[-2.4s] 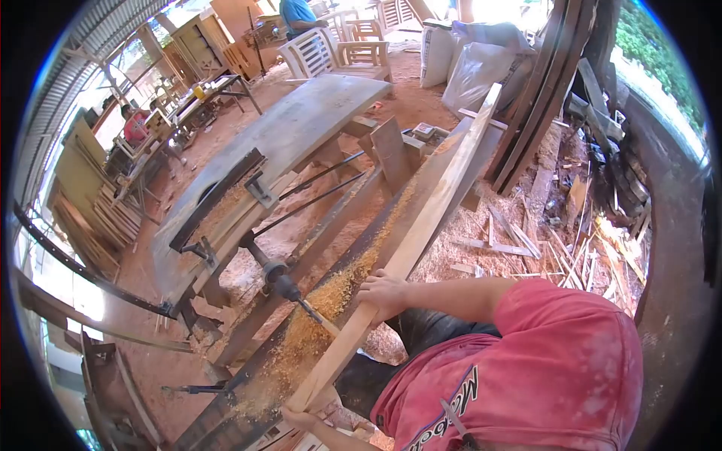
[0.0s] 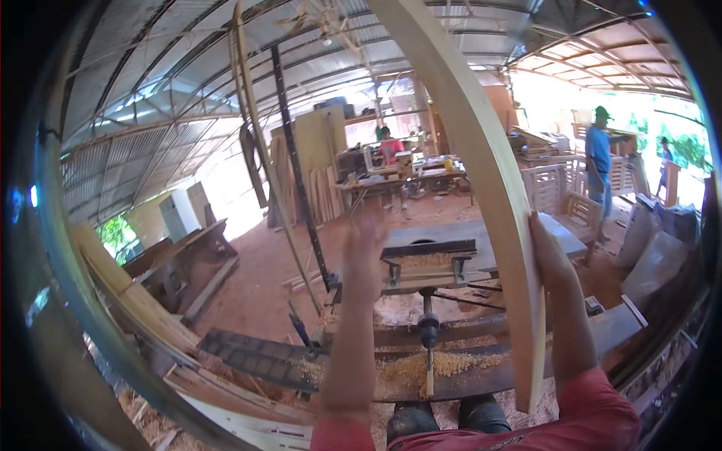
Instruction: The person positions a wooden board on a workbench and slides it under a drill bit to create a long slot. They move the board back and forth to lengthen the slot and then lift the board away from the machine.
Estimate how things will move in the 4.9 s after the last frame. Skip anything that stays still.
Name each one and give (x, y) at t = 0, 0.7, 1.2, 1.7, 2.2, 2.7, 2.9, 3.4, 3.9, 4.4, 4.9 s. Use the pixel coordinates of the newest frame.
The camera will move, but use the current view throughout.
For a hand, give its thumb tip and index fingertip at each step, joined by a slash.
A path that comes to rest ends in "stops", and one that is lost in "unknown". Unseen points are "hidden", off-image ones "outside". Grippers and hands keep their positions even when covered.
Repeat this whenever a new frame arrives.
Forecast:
long pale wooden board with slots: (487, 158) (347, 380) (360, 392) (377, 401) (387, 392) (370, 386) (369, 383) (383, 365) stops
left hand: (368, 232)/(376, 215) (333, 374)/(338, 367) (313, 372)/(314, 375) (295, 368)/(298, 378) (291, 357)/(278, 368) (287, 361)/(283, 360) (285, 355)/(281, 356) (348, 352)/(348, 347) (348, 353)/(344, 359) stops
right hand: (534, 212)/(513, 227) (469, 395)/(471, 389) (607, 346)/(597, 348) (539, 386)/(535, 386) (495, 376)/(504, 383) (468, 377)/(473, 374) (463, 374)/(469, 369) (462, 370)/(464, 369) (464, 365)/(464, 368) stops

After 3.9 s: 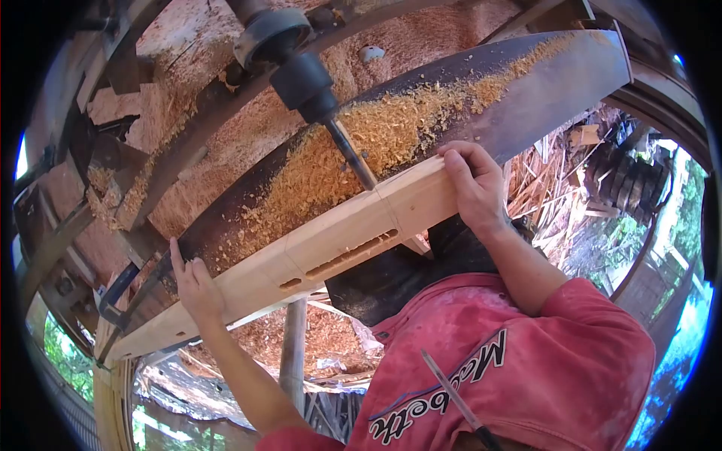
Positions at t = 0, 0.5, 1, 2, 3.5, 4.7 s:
long pale wooden board with slots: (273, 267) (272, 268) (271, 265) (258, 259) (300, 289) (313, 260)
left hand: (193, 259)/(198, 256) (192, 259)/(189, 251) (190, 257)/(193, 255) (191, 250)/(190, 264) (239, 262)/(248, 280) (235, 253)/(241, 268)
right hand: (448, 154)/(444, 151) (447, 149)/(444, 148) (447, 146)/(443, 143) (437, 124)/(432, 127) (488, 166)/(482, 164) (513, 114)/(507, 112)

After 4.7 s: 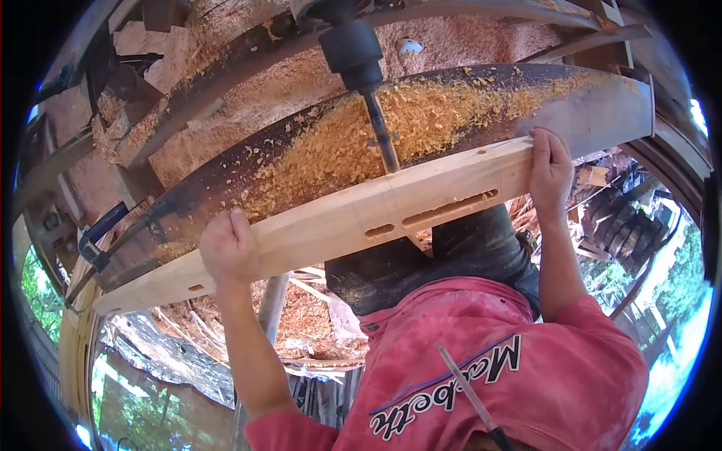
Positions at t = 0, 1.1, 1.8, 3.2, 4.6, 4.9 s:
long pale wooden board with slots: (319, 231) (322, 221) (315, 211) (317, 230) (307, 222) (308, 217)
left hand: (236, 209)/(237, 226) (233, 202)/(236, 220) (225, 193)/(225, 204) (237, 210)/(239, 229) (217, 197)/(216, 209) (216, 192)/(214, 205)
right hand: (543, 133)/(538, 130) (518, 132)/(520, 133) (518, 116)/(519, 117) (519, 152)/(521, 149) (510, 137)/(512, 134) (510, 132)/(512, 129)

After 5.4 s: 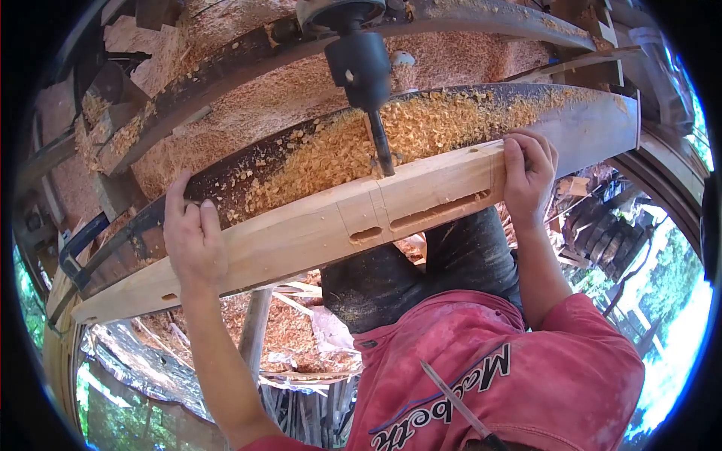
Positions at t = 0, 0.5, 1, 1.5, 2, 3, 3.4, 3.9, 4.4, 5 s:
long pale wooden board with slots: (305, 231) (303, 224) (306, 230) (317, 262) (309, 250) (298, 244) (299, 237) (298, 228) (310, 230) (318, 228)
left hand: (202, 200)/(200, 210) (200, 195)/(200, 202) (196, 194)/(197, 203) (216, 232)/(228, 251) (204, 221)/(214, 238) (194, 209)/(197, 214) (190, 204)/(193, 207) (187, 198)/(182, 180) (187, 199)/(182, 188) (187, 201)/(190, 213)
right hand: (509, 142)/(510, 140) (508, 132)/(510, 129) (507, 131)/(506, 126) (506, 187)/(508, 184) (503, 169)/(506, 166) (501, 153)/(506, 152) (501, 146)/(505, 144) (501, 134)/(505, 132) (501, 134)/(509, 123) (528, 134)/(521, 134)

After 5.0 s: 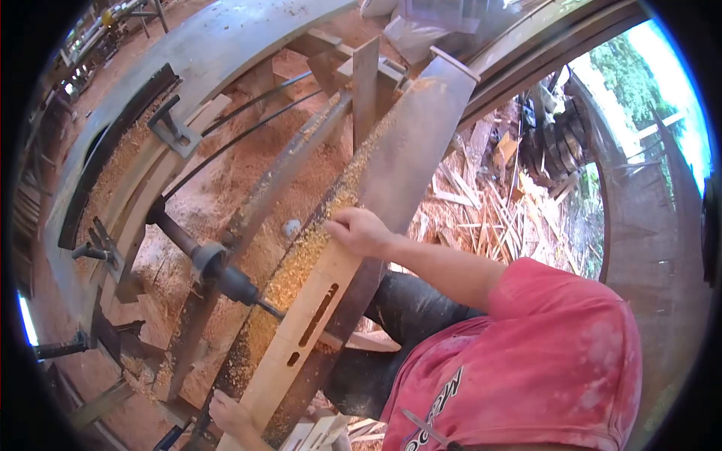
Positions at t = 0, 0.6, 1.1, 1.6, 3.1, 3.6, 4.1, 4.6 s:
long pale wooden board with slots: (276, 370) (276, 386) (273, 385) (270, 383) (262, 377) (262, 377) (277, 387) (273, 385)
left hand: (216, 391)/(224, 399) (234, 400)/(246, 408) (234, 403)/(243, 408) (228, 400)/(233, 403) (216, 392)/(222, 398) (214, 392)/(222, 398) (236, 404)/(247, 412) (230, 405)/(240, 412)
right hand: (333, 230)/(339, 229) (353, 241)/(355, 240) (354, 243)/(355, 244) (350, 239)/(351, 241) (330, 223)/(336, 229) (329, 225)/(334, 229) (356, 245)/(359, 245) (349, 245)/(351, 247)

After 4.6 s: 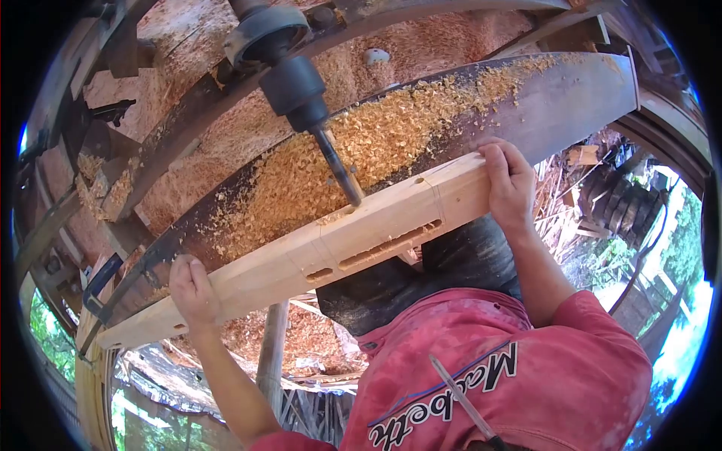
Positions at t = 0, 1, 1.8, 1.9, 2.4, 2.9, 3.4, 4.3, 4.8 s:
long pale wooden board with slots: (274, 272) (264, 268) (260, 259) (259, 258) (261, 258) (270, 281) (263, 277) (261, 265) (253, 269)
left hand: (194, 261)/(202, 272) (183, 252)/(185, 259) (179, 243)/(182, 251) (180, 242)/(182, 251) (174, 244)/(179, 252) (196, 263)/(205, 276) (186, 262)/(193, 271) (182, 256)/(185, 267) (177, 251)/(173, 244)
right hand: (491, 147)/(482, 146) (492, 125)/(481, 135) (488, 104)/(481, 98) (487, 103)/(479, 97) (483, 103)/(474, 107) (489, 154)/(479, 156) (485, 141)/(472, 149) (495, 123)/(478, 126) (485, 120)/(471, 127)

